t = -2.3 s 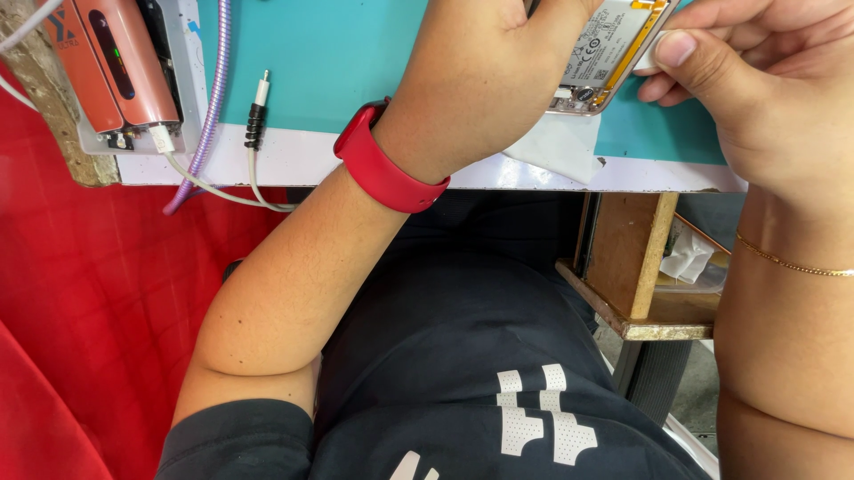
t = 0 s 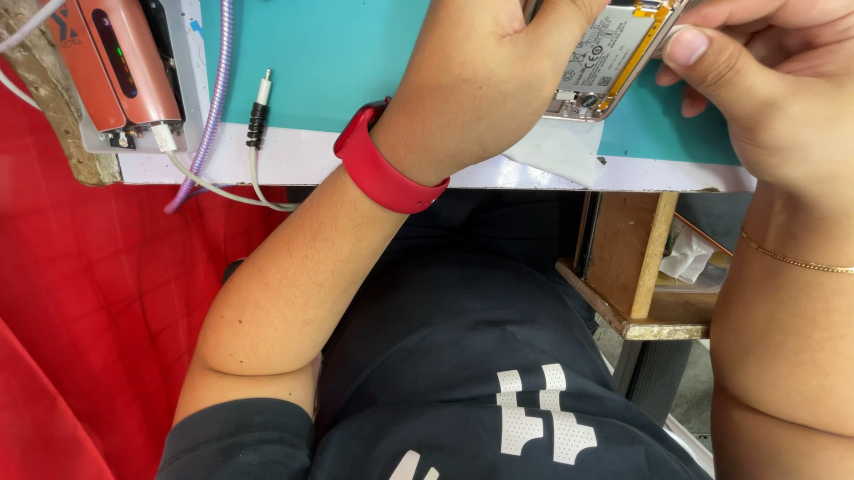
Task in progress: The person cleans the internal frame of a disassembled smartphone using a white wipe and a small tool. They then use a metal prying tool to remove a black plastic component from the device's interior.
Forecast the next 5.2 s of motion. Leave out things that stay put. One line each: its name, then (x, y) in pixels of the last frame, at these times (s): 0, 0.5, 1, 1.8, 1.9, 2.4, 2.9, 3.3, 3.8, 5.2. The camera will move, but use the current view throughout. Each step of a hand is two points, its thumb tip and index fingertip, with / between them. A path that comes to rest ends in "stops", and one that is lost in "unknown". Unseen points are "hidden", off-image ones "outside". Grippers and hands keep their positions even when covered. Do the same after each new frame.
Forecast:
rose-gold foldable phone frame: (611, 51) (623, 33) (639, 9) outside outside outside outside outside outside outside
translucent plastic pry strip: (663, 47) (719, 27) (761, 12) outside stops
smartphone in orange case: (707, 220) (707, 220) (707, 220) (707, 220) (707, 220) (707, 220) (707, 220) (707, 220) (707, 220) outside
right hand: (675, 30)/(680, 31) (661, 35)/(678, 32) outside/(844, 14) outside/(799, 0) outside outside outside outside outside outside

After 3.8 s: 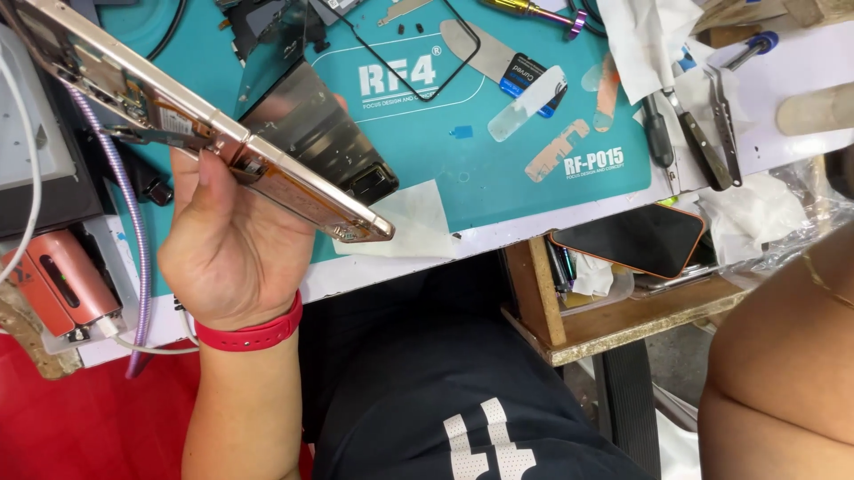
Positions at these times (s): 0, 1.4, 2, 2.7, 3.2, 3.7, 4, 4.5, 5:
rose-gold foldable phone frame: (207, 127) (241, 157) (236, 145) (233, 212) (222, 278) (243, 262) (251, 266) (251, 258) (257, 253)
black flexible display panel: (304, 107) (305, 121) (322, 120) (335, 148) (333, 185) (360, 177) (363, 177) (356, 172) (359, 168)
smartphone in orange case: (630, 240) (774, 253) (655, 231) stops
small razor blade: hidden hidden hidden hidden (528, 294) (438, 320) (425, 324) (431, 313) (438, 296)
left hand: (211, 163)/(210, 88) (195, 153)/(215, 128) (224, 162)/(247, 150) (248, 239)/(261, 212) (233, 286)/(249, 256) (239, 302)/(287, 253) (255, 312)/(294, 254) (270, 274)/(292, 241) (277, 280)/(300, 242)
right hand: (781, 78)/(768, 72) (758, 294)/(785, 240) (712, 202)/(723, 177) outside (555, 296)/(564, 280) (459, 328)/(471, 323) (444, 333)/(453, 327) (453, 321)/(462, 320) (457, 305)/(468, 307)

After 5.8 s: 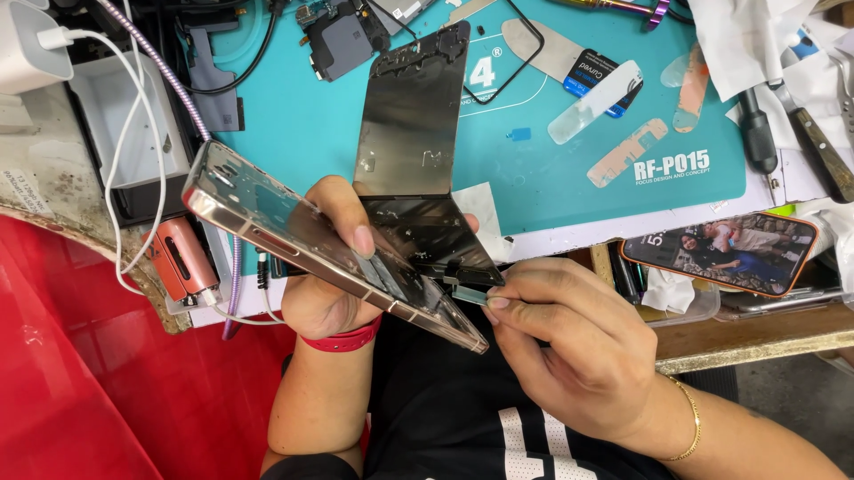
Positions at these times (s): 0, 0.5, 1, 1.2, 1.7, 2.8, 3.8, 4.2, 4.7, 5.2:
rose-gold foldable phone frame: (334, 251) (327, 250) (339, 255) (327, 249) (365, 253) (393, 267) (407, 271) (496, 284) (357, 346) (331, 359)
black flexible display panel: (414, 180) (407, 179) (414, 181) (407, 175) (431, 160) (449, 164) (460, 172) (493, 158) (416, 87) (238, 74)
small razor blade: (471, 296) (480, 295) (475, 292) (490, 287) (596, 159) stops
left hand: (350, 266)/(359, 249) (342, 262)/(286, 203) (364, 279)/(367, 250) (347, 271)/(360, 244) (379, 273)/(384, 253) (403, 295)/(412, 267) (417, 297)/(423, 268) (474, 298)/(501, 255) (347, 353)/(400, 315) (326, 340)/(341, 327)
right hand: (493, 305)/(501, 312) (503, 307)/(509, 313) (493, 296)/(506, 308) (504, 290)/(510, 299) (585, 214)/(576, 191) (532, 277)/(557, 237) (575, 254)/(579, 205) (550, 222)/(556, 208) (459, 119)/(461, 93) (272, 78)/(257, 73)

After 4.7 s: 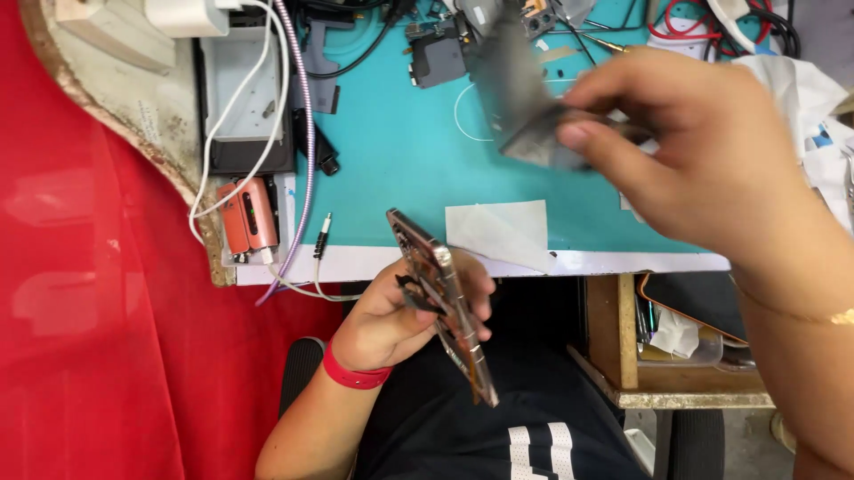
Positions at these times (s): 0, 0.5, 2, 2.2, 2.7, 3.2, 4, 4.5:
rose-gold foldable phone frame: (443, 304) (403, 319) (495, 268) (511, 272) (522, 266) (542, 246) (522, 225) (523, 219)
black flexible display panel: (527, 100) (368, 63) (391, 88) stops
left hand: (429, 310)/(472, 290) (393, 305)/(406, 297) (473, 233)/(583, 194) (486, 228)/(595, 190) (490, 225)/(572, 199) (492, 322)/(532, 277) (495, 320)/(510, 286) (436, 298)/(441, 276)
right hand: (562, 131)/(569, 110) (396, 71)/(387, 64) (532, 348)/(521, 333) (550, 355)/(537, 336) (559, 357)/(545, 331) (580, 337)/(568, 313) (578, 301)/(566, 298) (786, 247)/(776, 220)

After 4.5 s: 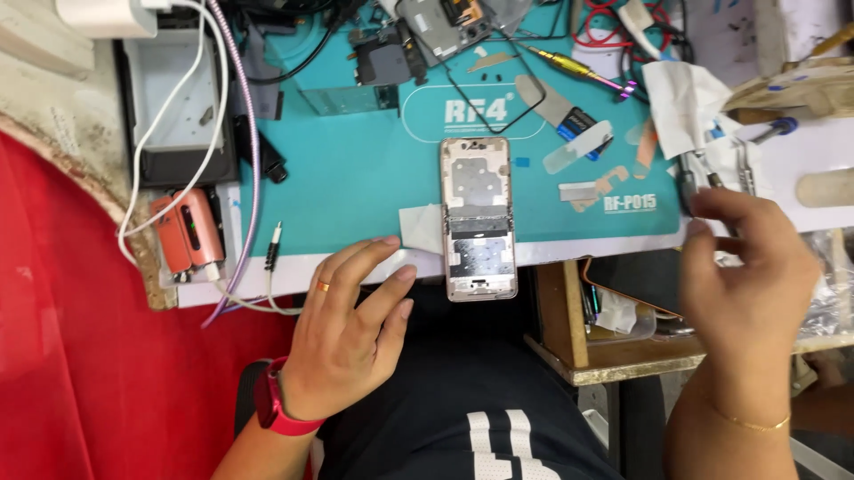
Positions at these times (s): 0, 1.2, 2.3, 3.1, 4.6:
dark-handled metal prying knife: (714, 180) (815, 200) outside (635, 285) (607, 187)
left hand: (401, 297)/(406, 273) (422, 247)/(412, 225) (422, 248)/(408, 224) (530, 302)/(511, 307) (482, 306)/(460, 201)
right hand: (702, 224)/(693, 202) outside (796, 55)/(791, 51) (655, 291)/(590, 239) (545, 205)/(542, 220)

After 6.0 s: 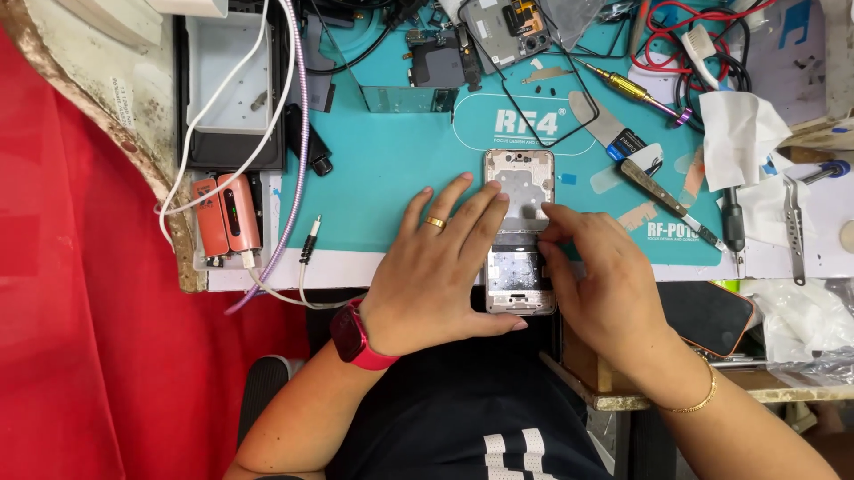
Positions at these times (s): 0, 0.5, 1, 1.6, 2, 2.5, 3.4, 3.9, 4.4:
left hand: (526, 327)/(504, 200) (525, 324)/(502, 199) (523, 323)/(501, 198) (522, 323)/(499, 199) (521, 330)/(507, 219) (519, 328)/(508, 228) (513, 321)/(490, 234) (516, 317)/(497, 256) (526, 320)/(527, 264)
right hand: (552, 248)/(545, 211) (537, 241)/(525, 207) (526, 245)/(513, 209) (531, 248)/(512, 223) (562, 272)/(543, 256) (691, 234)/(692, 212) (515, 247)/(503, 218) (626, 247)/(619, 227) (717, 248)/(717, 222)

